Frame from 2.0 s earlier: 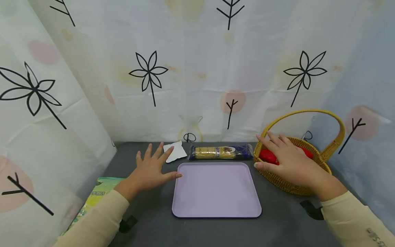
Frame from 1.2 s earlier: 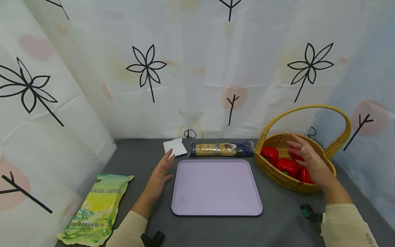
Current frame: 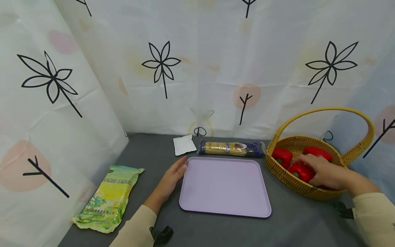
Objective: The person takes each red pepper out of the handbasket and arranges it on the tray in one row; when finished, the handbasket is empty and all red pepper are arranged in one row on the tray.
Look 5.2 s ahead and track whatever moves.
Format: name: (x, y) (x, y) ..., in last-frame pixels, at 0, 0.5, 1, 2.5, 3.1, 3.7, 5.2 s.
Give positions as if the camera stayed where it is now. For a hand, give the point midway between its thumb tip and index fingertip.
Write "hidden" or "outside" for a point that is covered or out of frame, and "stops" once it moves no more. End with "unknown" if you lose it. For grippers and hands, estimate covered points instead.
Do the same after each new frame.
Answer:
red bell pepper: (302, 172) (295, 154) (253, 155) (193, 156) stops
left hand: (185, 163) (184, 172) stops
right hand: (300, 175) (295, 154) (254, 156) (193, 154) (195, 153) (224, 152) (312, 137)

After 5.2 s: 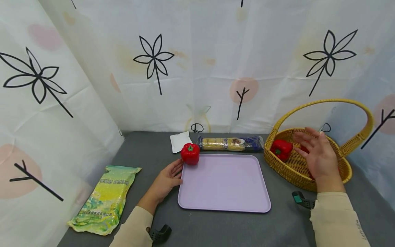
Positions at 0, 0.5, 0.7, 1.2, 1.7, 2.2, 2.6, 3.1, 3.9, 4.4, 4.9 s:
red bell pepper: (281, 150) (281, 148) (283, 147) (285, 147) (284, 144) (292, 136) (293, 130) (284, 129) (231, 153) (219, 159) (211, 153)
right hand: (310, 131) (284, 140) (282, 145) (289, 148) (286, 141) (297, 132) (298, 127) (289, 127) (233, 152) (219, 157) (213, 151)

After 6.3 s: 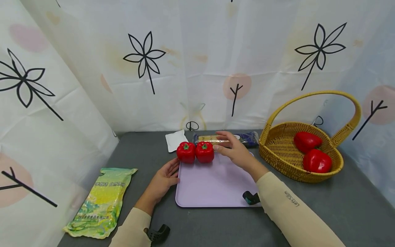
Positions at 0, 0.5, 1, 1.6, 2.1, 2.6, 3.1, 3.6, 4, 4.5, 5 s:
red bell pepper: (317, 161) (317, 161) (317, 161) (317, 161) (317, 161) (311, 161) (304, 160) (301, 156) (304, 151) (294, 141) (269, 145)
right hand: (214, 140) (238, 130) (269, 132) (310, 131) (334, 131) (311, 141) (299, 155) (305, 151) (306, 145) (295, 136) (271, 141)

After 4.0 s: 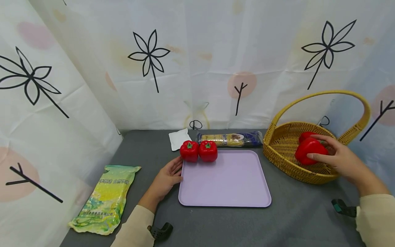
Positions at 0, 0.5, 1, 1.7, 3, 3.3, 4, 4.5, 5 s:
red bell pepper: (310, 152) (300, 141) (274, 145) (242, 154) (228, 149) stops
right hand: (311, 145) (300, 137) (276, 141) (242, 153) (228, 147) (227, 147) (232, 139) (253, 131) (284, 123)

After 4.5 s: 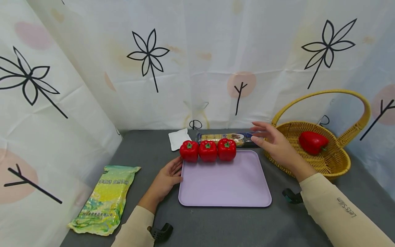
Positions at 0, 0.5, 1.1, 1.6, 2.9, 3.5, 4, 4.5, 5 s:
red bell pepper: (314, 142) (314, 142) (314, 142) (314, 142) (304, 142) (306, 139) (300, 135) (291, 134) (273, 138)
right hand: (253, 130) (284, 123) (322, 117) (331, 122) (309, 140) (308, 132) (304, 130) (295, 129) (277, 135)

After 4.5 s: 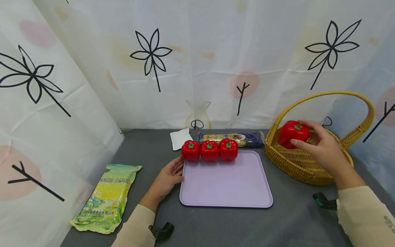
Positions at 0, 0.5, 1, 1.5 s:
red bell pepper: (293, 134) (276, 138) (256, 148) (248, 152)
right hand: (297, 130) (279, 136) (257, 147) (251, 150)

